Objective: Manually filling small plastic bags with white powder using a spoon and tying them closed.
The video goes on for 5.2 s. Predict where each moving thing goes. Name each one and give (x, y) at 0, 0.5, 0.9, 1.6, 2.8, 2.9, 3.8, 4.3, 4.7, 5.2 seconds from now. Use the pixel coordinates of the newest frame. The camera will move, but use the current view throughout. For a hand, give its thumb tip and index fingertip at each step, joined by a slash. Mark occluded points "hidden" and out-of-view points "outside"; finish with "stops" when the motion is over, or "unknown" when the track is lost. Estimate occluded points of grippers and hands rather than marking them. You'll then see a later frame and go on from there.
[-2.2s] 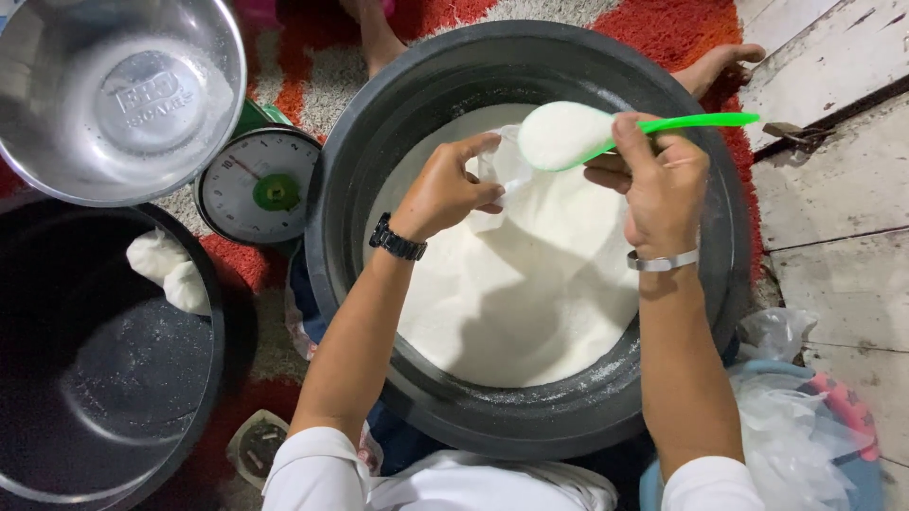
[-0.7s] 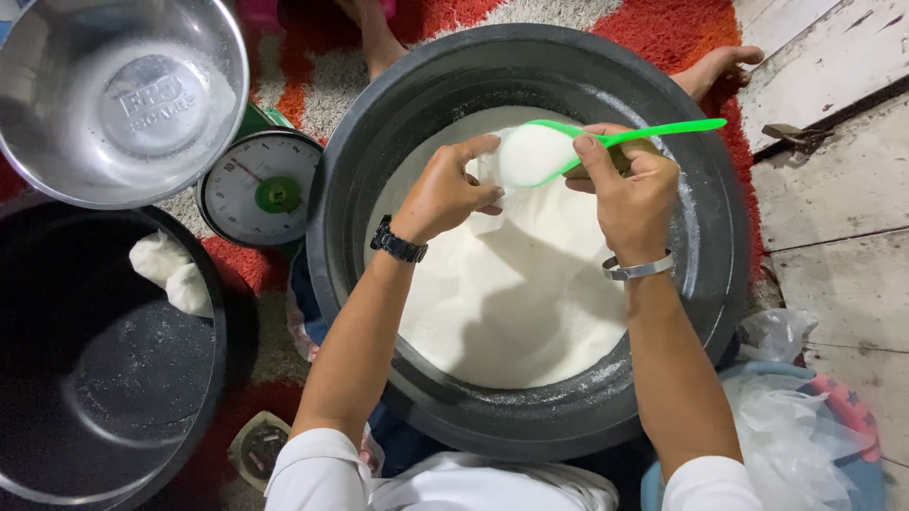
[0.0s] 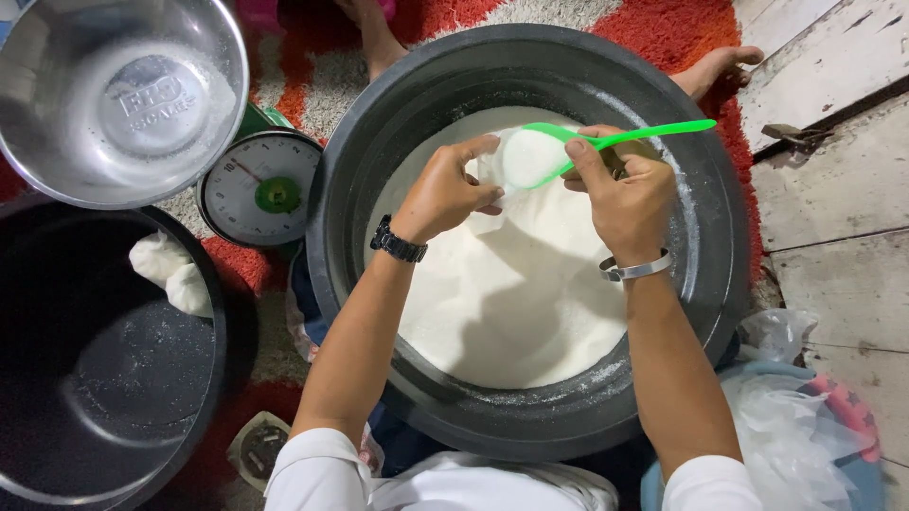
green plastic spoon: (582, 143) (581, 143) (582, 142) (583, 141) (589, 177) (613, 151) (542, 215) (588, 193) (635, 142) (580, 146)
right hand: (573, 139)/(583, 138) (571, 140)/(581, 135) (572, 140)/(581, 136) (571, 138)/(583, 131) (556, 163)/(569, 141) (588, 144)/(604, 120) (527, 242)/(527, 237) (580, 194)/(578, 191) (657, 126)/(650, 126) (581, 137)/(581, 137)

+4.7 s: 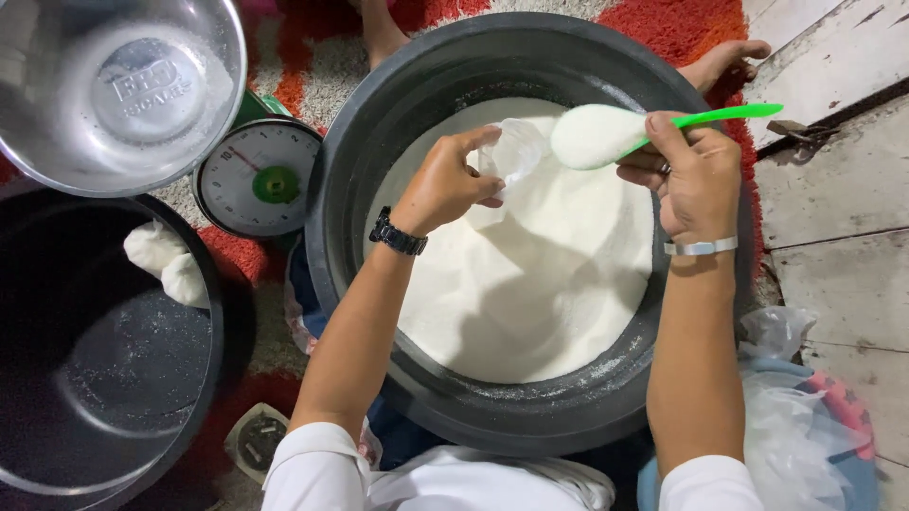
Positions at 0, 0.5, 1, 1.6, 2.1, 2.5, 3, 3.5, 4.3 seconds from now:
green plastic spoon: (639, 136) (585, 139) (586, 139) (585, 139) (589, 137) (585, 139) (580, 140) (580, 139) (626, 125)
right hand: (662, 121)/(654, 120) (586, 129)/(586, 130) (588, 126)/(589, 128) (586, 130)/(588, 130) (593, 128)/(593, 128) (580, 133)/(584, 129) (569, 135)/(581, 129) (568, 140)/(582, 128) (617, 119)/(632, 103)

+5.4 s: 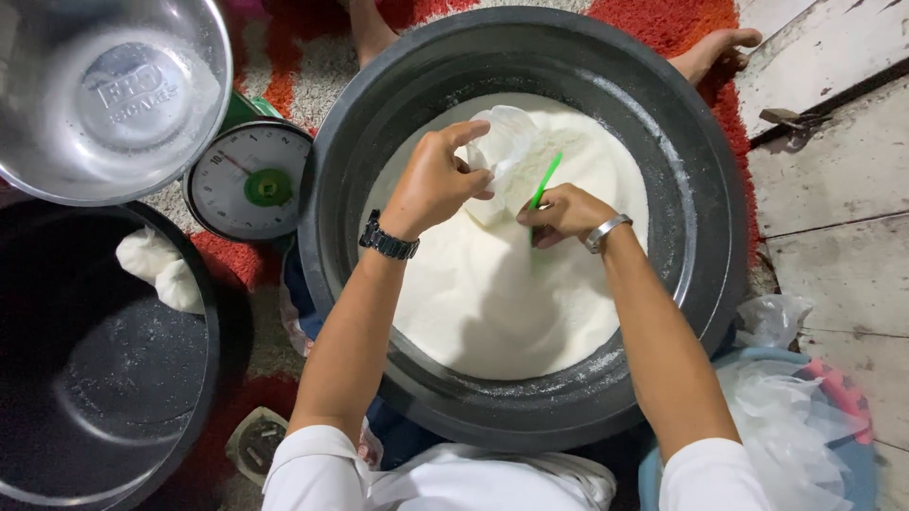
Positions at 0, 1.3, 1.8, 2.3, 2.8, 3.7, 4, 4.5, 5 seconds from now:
green plastic spoon: (537, 200) (576, 133) (579, 132) (577, 133) (575, 132) (575, 130) (577, 129) (574, 128) (568, 132)
small clear plastic bag: (501, 150) (485, 159) stops
right hand: (521, 218)/(525, 218) (583, 116)/(580, 120) (585, 120)/(582, 124) (582, 119)/(581, 123) (576, 123)/(576, 123) (567, 124)/(576, 121) (575, 123)/(580, 122) (570, 123)/(576, 121) (557, 127)/(567, 121)

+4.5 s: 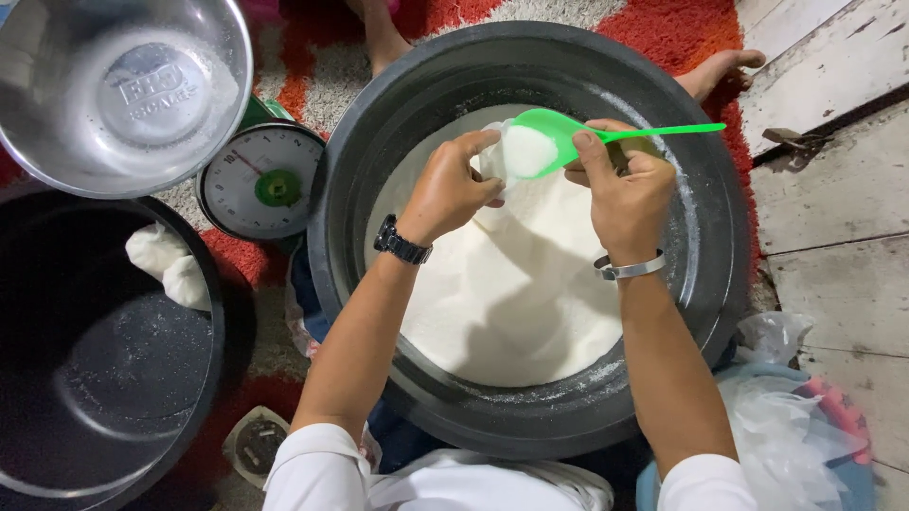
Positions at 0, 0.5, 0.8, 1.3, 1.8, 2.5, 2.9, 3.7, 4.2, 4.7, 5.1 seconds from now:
green plastic spoon: (585, 136) (580, 140) (581, 139) (624, 155) (538, 203) (570, 192) (532, 216) (637, 151) (595, 135) stops
small clear plastic bag: (496, 163) (495, 164) (498, 165) (506, 157) (506, 162) (514, 164) (516, 165) (514, 164) (501, 171) stops
right hand: (582, 131)/(588, 129) (569, 135)/(578, 129) (570, 139)/(582, 125) (603, 153)/(614, 133) (528, 205)/(533, 208) (566, 194)/(568, 188) (519, 240)/(520, 235) (655, 138)/(645, 139) (602, 124)/(601, 125) (599, 123)/(601, 124) (595, 128)/(597, 126)

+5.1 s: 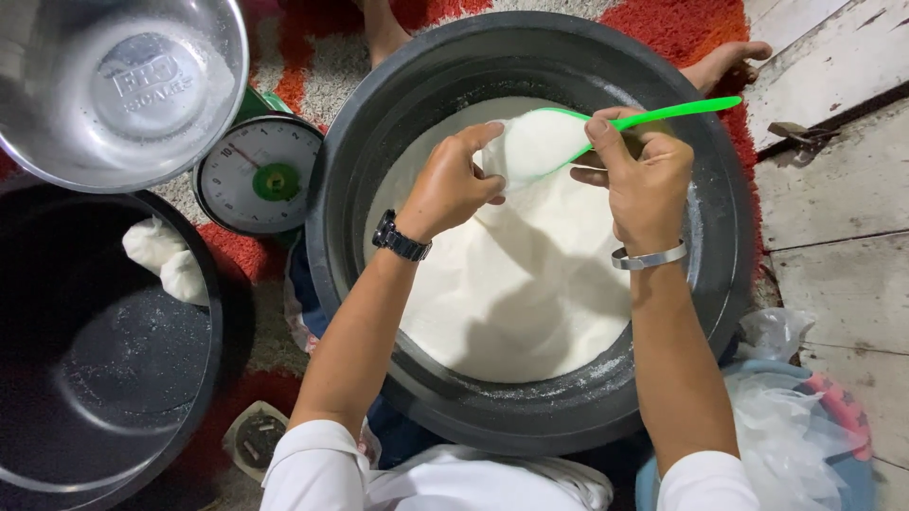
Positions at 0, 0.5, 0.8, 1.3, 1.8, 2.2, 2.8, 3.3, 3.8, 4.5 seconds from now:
green plastic spoon: (595, 132) (594, 131) (599, 129) (599, 129) (597, 130) (596, 131) (597, 130) (597, 132) (642, 141) (567, 191)
right hand: (600, 119)/(602, 117) (591, 121)/(600, 118) (602, 119)/(604, 120) (599, 119)/(603, 118) (596, 121)/(602, 118) (591, 126)/(603, 120) (593, 125)/(604, 120) (591, 128)/(601, 120) (620, 125)/(649, 103) (561, 199)/(561, 197)

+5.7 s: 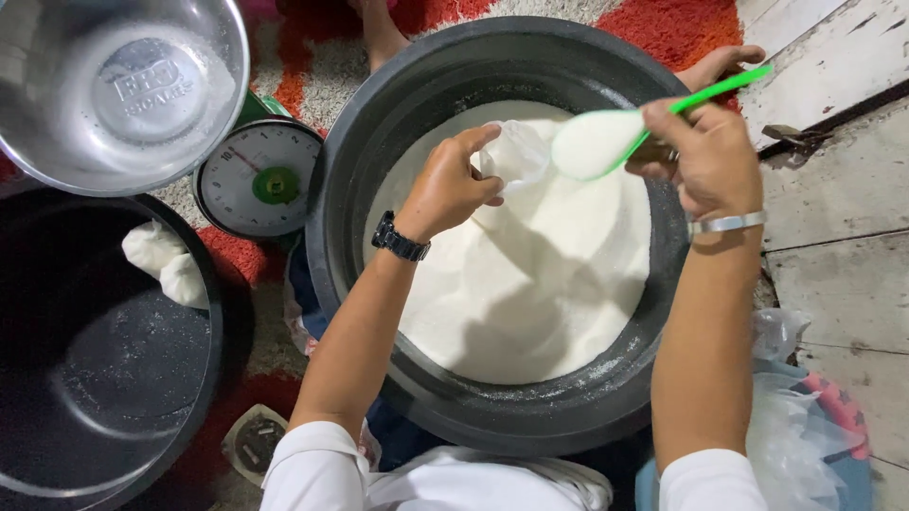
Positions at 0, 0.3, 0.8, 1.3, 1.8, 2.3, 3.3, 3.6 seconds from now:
green plastic spoon: (643, 128) (636, 88) (611, 106) (601, 111) stops
right hand: (657, 108)/(647, 110) (649, 72)/(641, 73) (609, 90)/(607, 93) (599, 99)/(597, 97) (596, 99)/(593, 99) stops

